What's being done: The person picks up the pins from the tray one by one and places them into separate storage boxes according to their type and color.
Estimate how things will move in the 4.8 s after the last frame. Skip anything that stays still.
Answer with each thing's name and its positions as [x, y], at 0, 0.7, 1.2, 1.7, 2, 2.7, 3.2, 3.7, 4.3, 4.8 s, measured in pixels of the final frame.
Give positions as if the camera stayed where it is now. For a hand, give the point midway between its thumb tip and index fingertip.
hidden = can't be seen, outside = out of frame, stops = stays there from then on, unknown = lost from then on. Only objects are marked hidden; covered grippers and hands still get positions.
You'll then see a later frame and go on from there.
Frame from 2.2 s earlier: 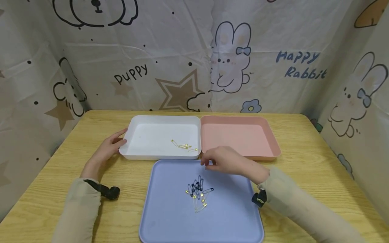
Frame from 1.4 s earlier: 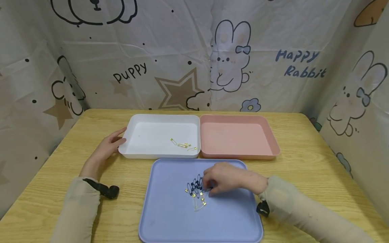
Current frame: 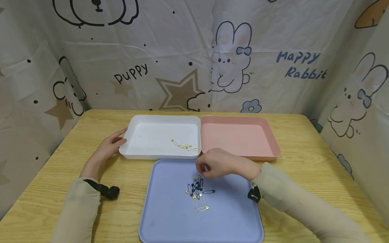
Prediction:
gold safety pin: [198, 175] [183, 152] [184, 145] stops
right hand: [202, 172] [189, 150] [188, 145] [187, 143] [189, 146] [201, 172] [203, 197] [205, 203] [204, 202] [204, 197]

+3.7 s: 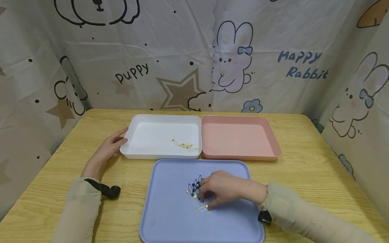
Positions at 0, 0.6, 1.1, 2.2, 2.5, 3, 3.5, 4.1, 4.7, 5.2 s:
gold safety pin: [203, 209] [204, 210] [201, 205] [191, 146] [189, 144] [187, 140] [188, 145] stops
right hand: [205, 203] [205, 202] [205, 197] [193, 144] [192, 141] [190, 139] [190, 143] [195, 157] [201, 180] [204, 198]

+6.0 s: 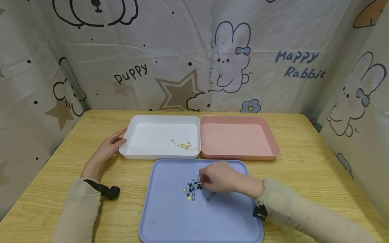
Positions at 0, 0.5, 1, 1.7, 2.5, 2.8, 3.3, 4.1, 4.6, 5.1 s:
gold safety pin: [198, 184] [194, 173] [187, 157] [186, 146] [185, 145] [186, 146] [186, 146] hidden hidden hidden
right hand: [204, 182] [197, 169] [191, 153] [188, 143] [188, 142] [188, 145] [189, 161] [193, 193] [194, 200] [195, 196]

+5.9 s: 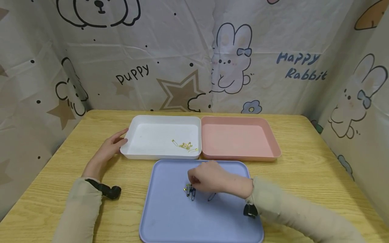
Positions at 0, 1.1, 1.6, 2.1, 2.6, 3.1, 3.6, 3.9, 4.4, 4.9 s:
gold safety pin: [190, 186] [185, 145] stops
gold safety pin: [186, 192] [186, 192] [186, 192] [186, 192] [186, 192] [186, 192] [185, 192] [185, 191] [184, 191] [184, 183]
right hand: [194, 182] [188, 142] [188, 141] [188, 142] [188, 151] [187, 164] [186, 188] [186, 192] [187, 189] [186, 180]

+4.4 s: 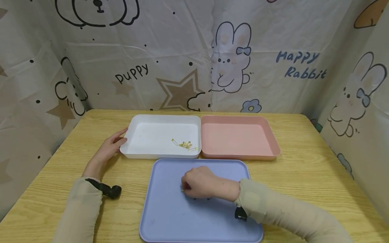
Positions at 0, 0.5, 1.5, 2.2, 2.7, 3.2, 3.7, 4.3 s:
gold safety pin: [184, 190] [184, 182] [182, 155] [182, 146] [183, 144] stops
left hand: [129, 132] [129, 132] [129, 132] [128, 132] [128, 132] [129, 132] [126, 130] [145, 131]
right hand: [187, 188] [185, 179] [182, 154] [181, 144] [184, 143] [192, 139] [211, 136] [239, 133]

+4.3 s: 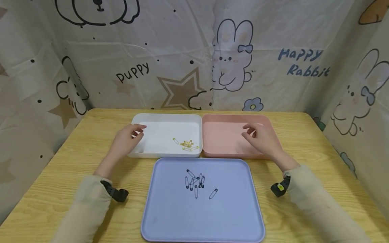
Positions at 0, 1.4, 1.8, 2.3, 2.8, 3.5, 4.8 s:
black safety pin: [190, 173] [190, 173] [190, 173] [191, 174] [191, 176] [200, 164] [216, 146]
left hand: [146, 130] [186, 165] [191, 172] [191, 174] [191, 173] [198, 161] [213, 144]
right hand: [241, 132] [271, 136] [272, 136] [273, 135] [273, 136] stops

